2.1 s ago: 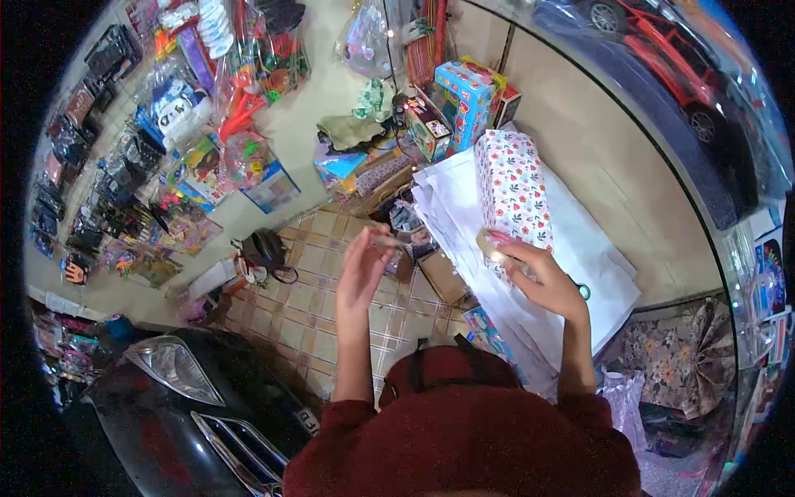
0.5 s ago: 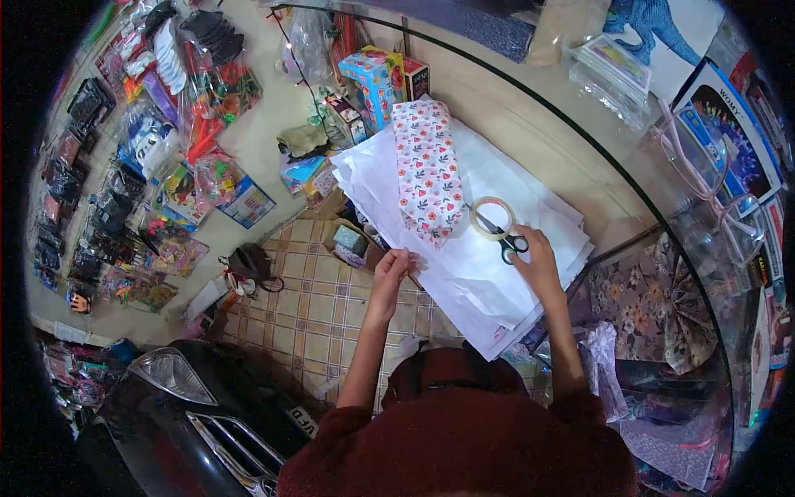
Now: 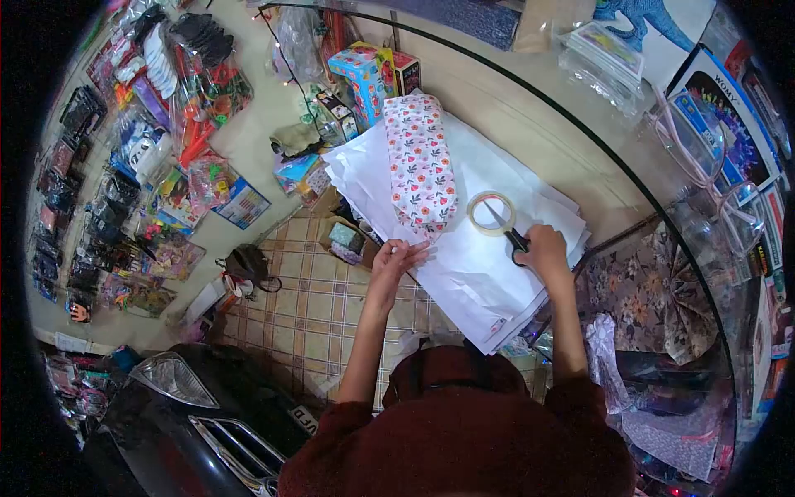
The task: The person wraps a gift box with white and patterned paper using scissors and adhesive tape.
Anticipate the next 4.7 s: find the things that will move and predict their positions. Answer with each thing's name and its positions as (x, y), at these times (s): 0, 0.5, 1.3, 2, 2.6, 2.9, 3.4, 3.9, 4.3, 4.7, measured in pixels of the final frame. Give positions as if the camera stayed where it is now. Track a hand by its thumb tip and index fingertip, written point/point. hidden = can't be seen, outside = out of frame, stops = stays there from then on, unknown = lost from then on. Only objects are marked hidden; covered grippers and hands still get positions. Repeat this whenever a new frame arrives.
scissors with black and green handles: (511, 234) (514, 265) (472, 268) (477, 270) (477, 267) (479, 270) (491, 252) (494, 224) stops
left hand: (404, 244)/(405, 247) (404, 242)/(406, 247) (405, 245)/(410, 250) (403, 248)/(408, 250) (399, 245)/(406, 249) (399, 244)/(405, 247) (406, 251)/(409, 254) (420, 259)/(415, 260) (424, 265)/(417, 267) (412, 265)/(406, 266)
right hand: (520, 256)/(528, 238) (508, 283)/(503, 264) (481, 276)/(462, 287) (480, 281)/(469, 288) (481, 278)/(469, 287) (483, 277)/(470, 287) (491, 260)/(478, 270) (498, 245)/(498, 225) (456, 251)/(450, 242) (457, 253)/(457, 243)

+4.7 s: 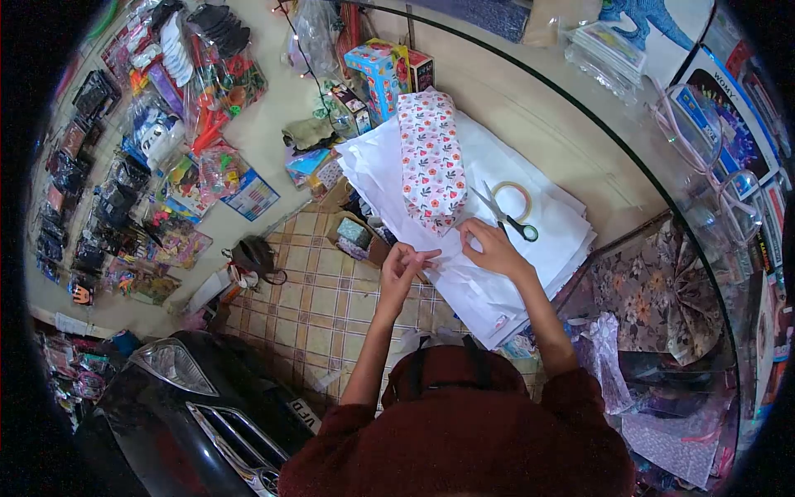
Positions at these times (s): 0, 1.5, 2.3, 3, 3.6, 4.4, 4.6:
left hand: (421, 255)/(414, 257) (402, 244)/(393, 244) (410, 222)/(404, 222) (411, 219)/(405, 219) (409, 217)/(403, 216) (427, 218)/(412, 215) (430, 218)/(412, 213)
right hand: (465, 246)/(466, 237) (439, 253)/(424, 252) (452, 222)/(462, 210) (453, 217)/(459, 213) stops

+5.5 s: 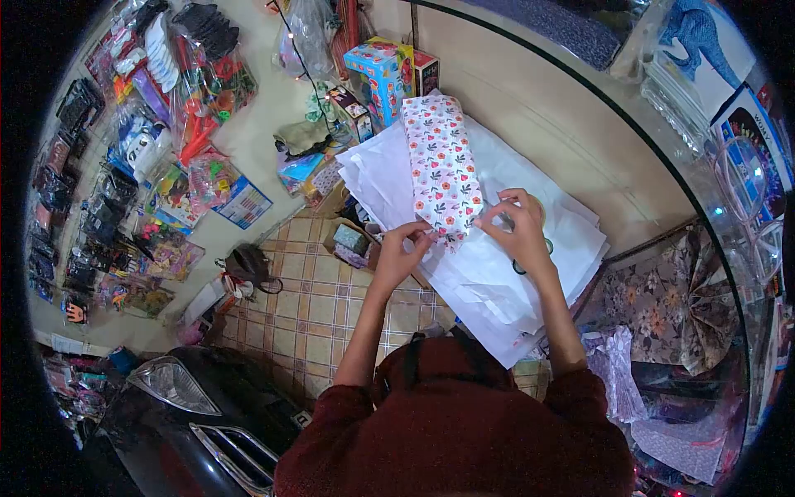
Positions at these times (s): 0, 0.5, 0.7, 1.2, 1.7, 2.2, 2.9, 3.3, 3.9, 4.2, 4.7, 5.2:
left hand: (433, 239)/(430, 230) (432, 238)/(435, 236) (431, 237)/(434, 235) (434, 238)/(434, 237) (431, 236)/(434, 234) (431, 236)/(429, 229) (431, 234)/(430, 227) (430, 238)/(429, 228) (432, 241)/(429, 228) (430, 235)/(428, 226) (425, 225)/(418, 221) (428, 224)/(417, 212)
right hand: (479, 226)/(492, 216) (464, 236)/(471, 236) (461, 234)/(467, 237) (458, 232)/(461, 234) (458, 232)/(456, 223) (457, 231)/(465, 227) (455, 234)/(464, 223) (458, 238)/(470, 233) (452, 231)/(455, 217) (453, 228)/(459, 217) (458, 220)/(473, 221) (464, 219)/(478, 220)

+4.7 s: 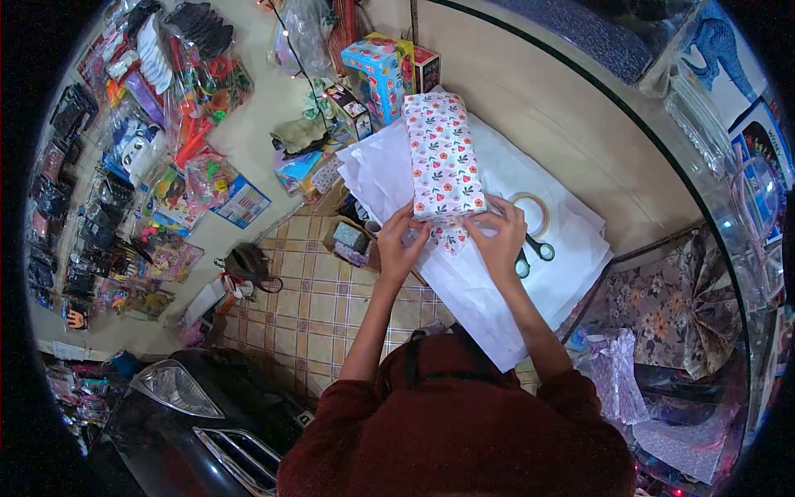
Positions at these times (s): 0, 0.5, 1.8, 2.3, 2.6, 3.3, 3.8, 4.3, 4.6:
left hand: (428, 227)/(420, 224) (430, 227)/(419, 215) (439, 225)/(421, 178) (452, 220)/(455, 176) (452, 219)/(456, 176) (423, 230)/(416, 180) (428, 229)/(428, 197) (421, 223)/(432, 209) (418, 223)/(433, 208)
right hand: (462, 223)/(477, 224) (468, 222)/(482, 222) (471, 219)/(482, 223) (471, 214)/(493, 211) (476, 215)/(493, 210) (491, 222)/(491, 211) (451, 231)/(445, 208) (445, 224)/(441, 213) (456, 223)/(444, 212)

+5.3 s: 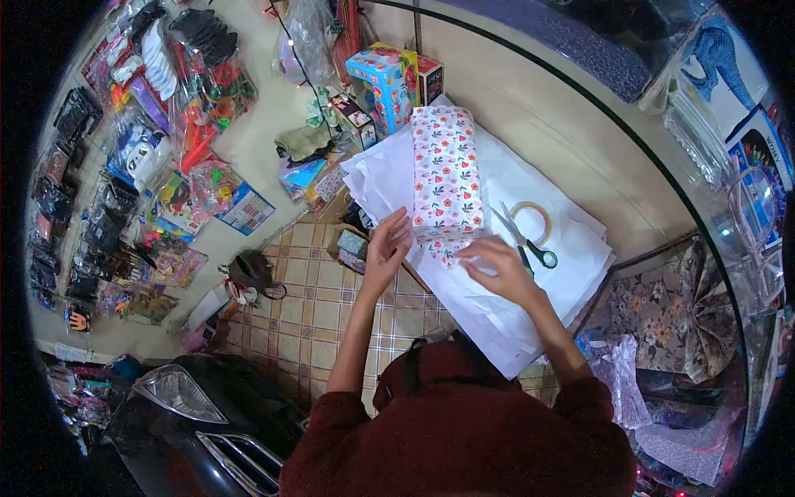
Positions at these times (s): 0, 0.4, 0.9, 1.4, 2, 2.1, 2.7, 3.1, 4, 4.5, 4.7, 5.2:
left hand: (409, 242)/(405, 214) (419, 257)/(411, 238) (432, 279)/(443, 262) (436, 278)/(442, 262) (440, 267)/(440, 259) (438, 266)/(439, 258) (439, 264)/(434, 259) (441, 262)/(434, 259) (444, 277)/(445, 263) (441, 279)/(446, 263) stops
right hand: (468, 269)/(459, 256) (457, 275)/(452, 262) (454, 279)/(454, 268) (457, 277)/(454, 267) (459, 265)/(458, 257) (460, 271)/(458, 262) (458, 258)/(459, 254) (456, 258)/(458, 255) (459, 265)/(453, 253) (470, 281)/(456, 262) (473, 281)/(458, 262) (483, 279)/(472, 263)

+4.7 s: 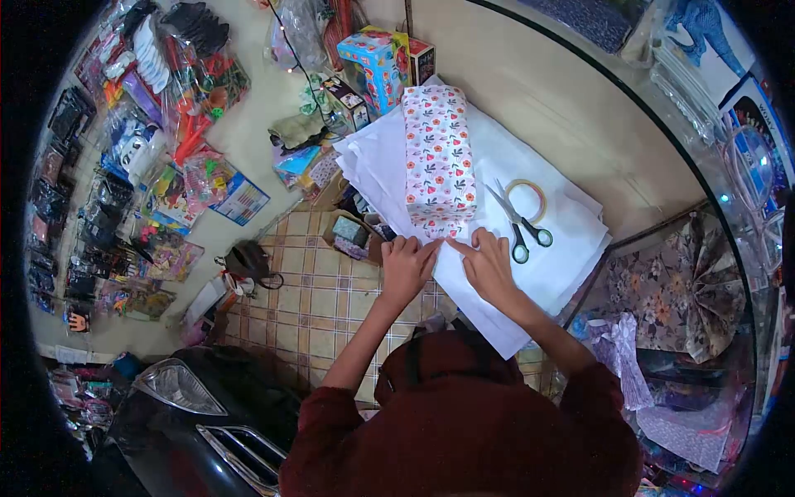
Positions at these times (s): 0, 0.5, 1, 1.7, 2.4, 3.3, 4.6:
roll of clear adhesive tape: (524, 200) (524, 200) (524, 200) (524, 200) (524, 200) (524, 200) (505, 253)
scissors with black and green handles: (517, 220) (517, 220) (517, 220) (517, 220) (517, 220) (517, 220) (507, 246)
left hand: (435, 256)/(439, 240) (432, 257)/(436, 241) (447, 270)/(436, 239) (425, 258)/(434, 238) (425, 261)/(432, 238) (451, 263)/(450, 239) (494, 242)/(483, 215)
right hand: (468, 259)/(453, 239) (479, 257)/(467, 241) (455, 258)/(446, 236) (462, 243)/(450, 238) (463, 244)/(449, 237) (457, 246)/(456, 235) (512, 253)/(503, 247)

